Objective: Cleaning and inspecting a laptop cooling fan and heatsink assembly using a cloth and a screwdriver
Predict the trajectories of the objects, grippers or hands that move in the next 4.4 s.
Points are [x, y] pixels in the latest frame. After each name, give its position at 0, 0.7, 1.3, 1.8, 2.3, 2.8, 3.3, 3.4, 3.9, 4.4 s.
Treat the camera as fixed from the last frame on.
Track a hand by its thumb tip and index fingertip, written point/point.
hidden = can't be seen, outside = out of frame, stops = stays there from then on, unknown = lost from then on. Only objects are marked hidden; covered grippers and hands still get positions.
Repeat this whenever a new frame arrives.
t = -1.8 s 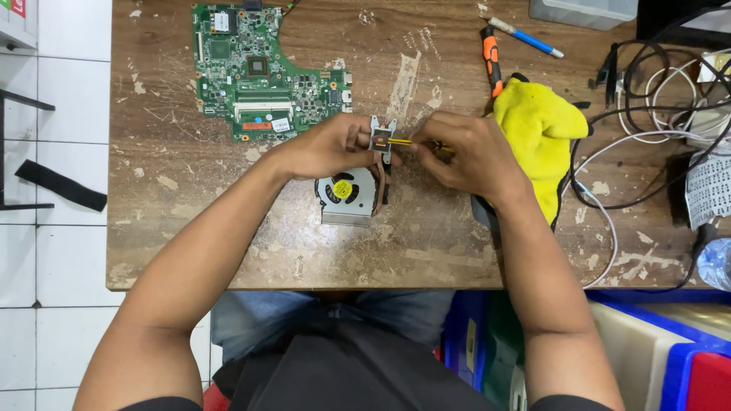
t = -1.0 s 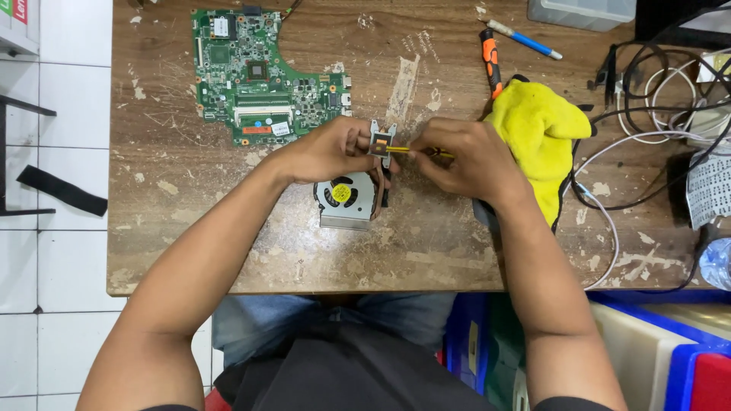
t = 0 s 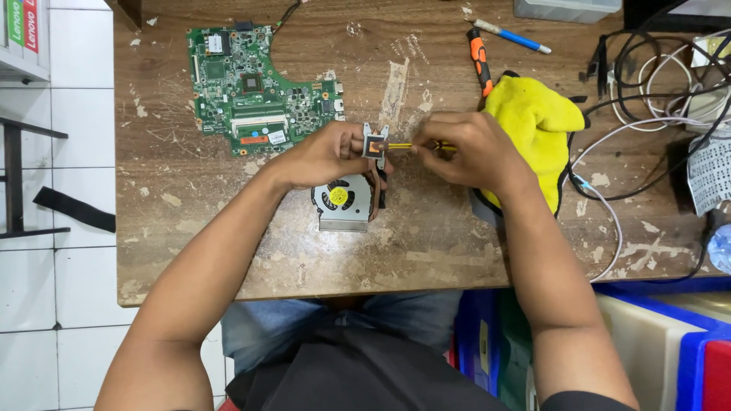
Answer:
thin yellow screwdriver: [416, 146] [413, 151] [398, 159] [401, 166] [396, 157] [403, 139] [414, 140] [417, 142] [412, 141] [408, 137]
left hand: [381, 173]/[382, 167] [369, 158]/[367, 161] [359, 112]/[361, 154] [359, 103]/[366, 151] [352, 109]/[364, 157] [353, 106]/[375, 157] [349, 103]/[376, 157] [345, 106]/[369, 152] [341, 110]/[365, 149] [350, 104]/[372, 159]
right hand: [413, 152]/[418, 151] [411, 158]/[416, 155] [395, 164]/[399, 164] [395, 171]/[395, 170] [393, 165]/[398, 168] [399, 146]/[406, 150] [412, 145]/[424, 145] [417, 146]/[431, 145] [406, 146]/[421, 150] [400, 142]/[406, 143]

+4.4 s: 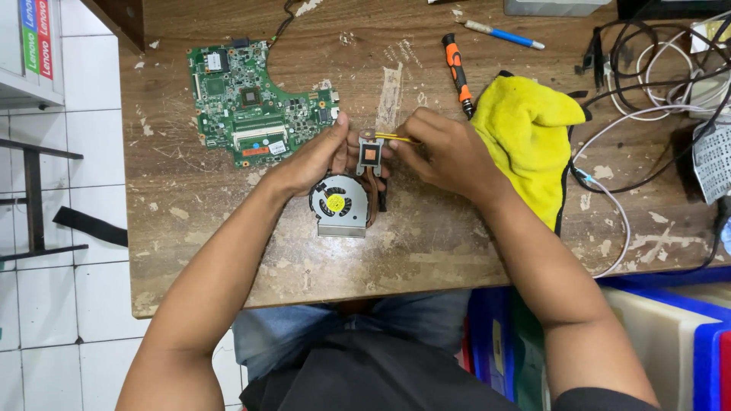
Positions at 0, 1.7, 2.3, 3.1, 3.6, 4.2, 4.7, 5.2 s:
left hand: [343, 111]/[370, 163] [260, 6]/outside [337, 143]/[345, 124] [367, 164]/[383, 150] [363, 161]/[370, 140] [363, 146]/[373, 134] [362, 140]/[371, 127] [365, 151]/[371, 134]
right hand: [396, 145]/[402, 146] [391, 138]/[387, 130] [386, 144]/[384, 139] [400, 127]/[384, 135] [384, 141]/[390, 147] [387, 148]/[390, 152] [389, 144]/[388, 146] [395, 135]/[392, 137]

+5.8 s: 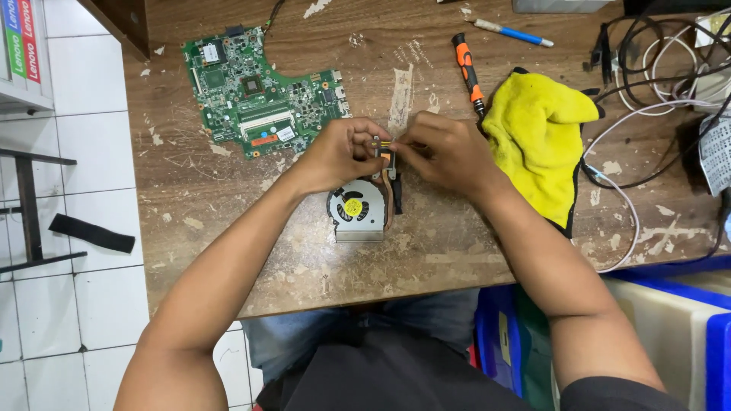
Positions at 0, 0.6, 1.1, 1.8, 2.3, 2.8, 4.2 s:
thin yellow screwdriver: [401, 146] [400, 144] [418, 141] [421, 141] [426, 141] [423, 141] [413, 144]
right hand: [395, 145]/[404, 150] [393, 144]/[401, 148] [408, 143]/[418, 144] [406, 142]/[421, 145] [412, 141]/[429, 144] [416, 141]/[429, 145] [404, 143]/[417, 147]

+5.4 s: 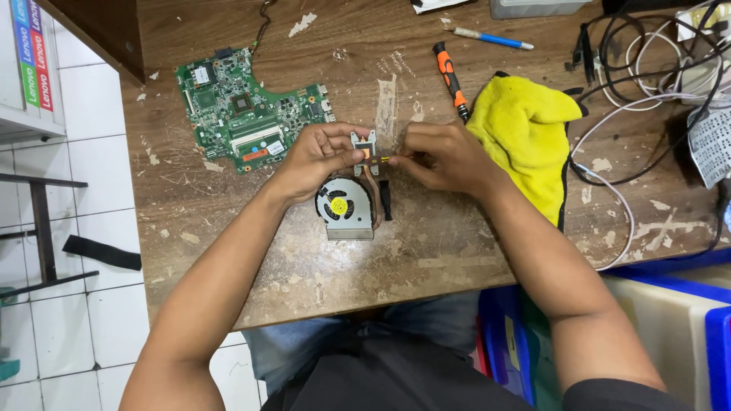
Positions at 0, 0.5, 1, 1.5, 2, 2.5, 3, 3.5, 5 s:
thin yellow screwdriver: [405, 159] [406, 143] [404, 164] [404, 165] [387, 164] [409, 159] [399, 161] [381, 165] [388, 152]
left hand: [365, 152]/[370, 128] [366, 156]/[371, 132] [364, 152]/[368, 130] [369, 158]/[372, 134] [363, 144]/[370, 132] [363, 143]/[372, 131] [362, 143]/[371, 131] [363, 144]/[371, 132] [363, 173]/[369, 149]
right hand: [393, 154]/[411, 160] [393, 144]/[410, 151] [392, 159]/[411, 164] [392, 166]/[413, 167] [374, 166]/[393, 169] [402, 162]/[423, 159] [385, 167]/[405, 165] [370, 170]/[390, 168] [373, 155]/[389, 156]

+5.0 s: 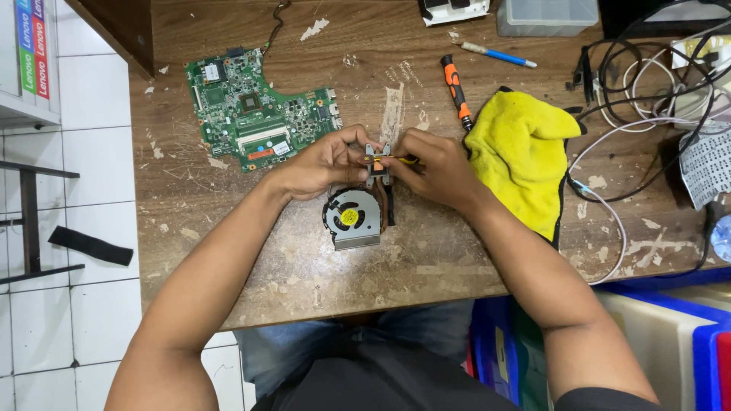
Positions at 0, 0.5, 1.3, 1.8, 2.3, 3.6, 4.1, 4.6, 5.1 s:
laptop cooling fan and heatsink assembly: [359, 211] [365, 209] [364, 203] [361, 208] [360, 207] [341, 203] [342, 203] [343, 199] [342, 197]
thin yellow screwdriver: [395, 159] [399, 156] [400, 150] [399, 158] [395, 173] [397, 151] [408, 154] [409, 149] [405, 171]
left hand: [369, 177]/[376, 154] [371, 171]/[372, 148] [368, 158]/[371, 138] [361, 140]/[364, 144] [365, 132]/[374, 133] [357, 134]/[370, 143] [361, 137]/[377, 144] [355, 132]/[371, 140] [345, 130]/[359, 135]
right hand: [380, 160]/[396, 162] [386, 156]/[402, 158] [392, 152]/[407, 158] [388, 158]/[406, 165] [384, 170]/[401, 175] [387, 151]/[405, 158] [399, 153]/[416, 161] [400, 149]/[415, 156] [389, 173]/[406, 177]

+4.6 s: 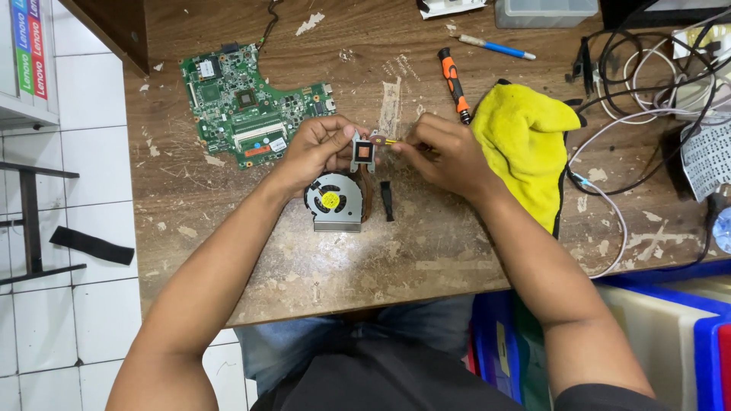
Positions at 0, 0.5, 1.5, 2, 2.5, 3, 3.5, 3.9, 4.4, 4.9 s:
thin yellow screwdriver: [407, 144] [403, 166] [386, 161] [407, 156] [409, 163] [409, 168] [406, 166] [409, 157] [410, 149] [400, 162]
left hand: [352, 127]/[368, 135] [342, 125]/[357, 130] [349, 122]/[353, 133] [346, 122]/[352, 134] [342, 125]/[353, 133] [347, 126]/[358, 133] [354, 126]/[367, 133] [356, 132]/[370, 137] stops
right hand: [398, 143]/[413, 150] [387, 168]/[404, 172] [372, 161]/[390, 166] [400, 159]/[418, 160] [393, 169]/[413, 167] [393, 169]/[412, 169] [391, 168]/[410, 168] [391, 163]/[405, 163] [392, 153]/[403, 156] [378, 165]/[393, 170]

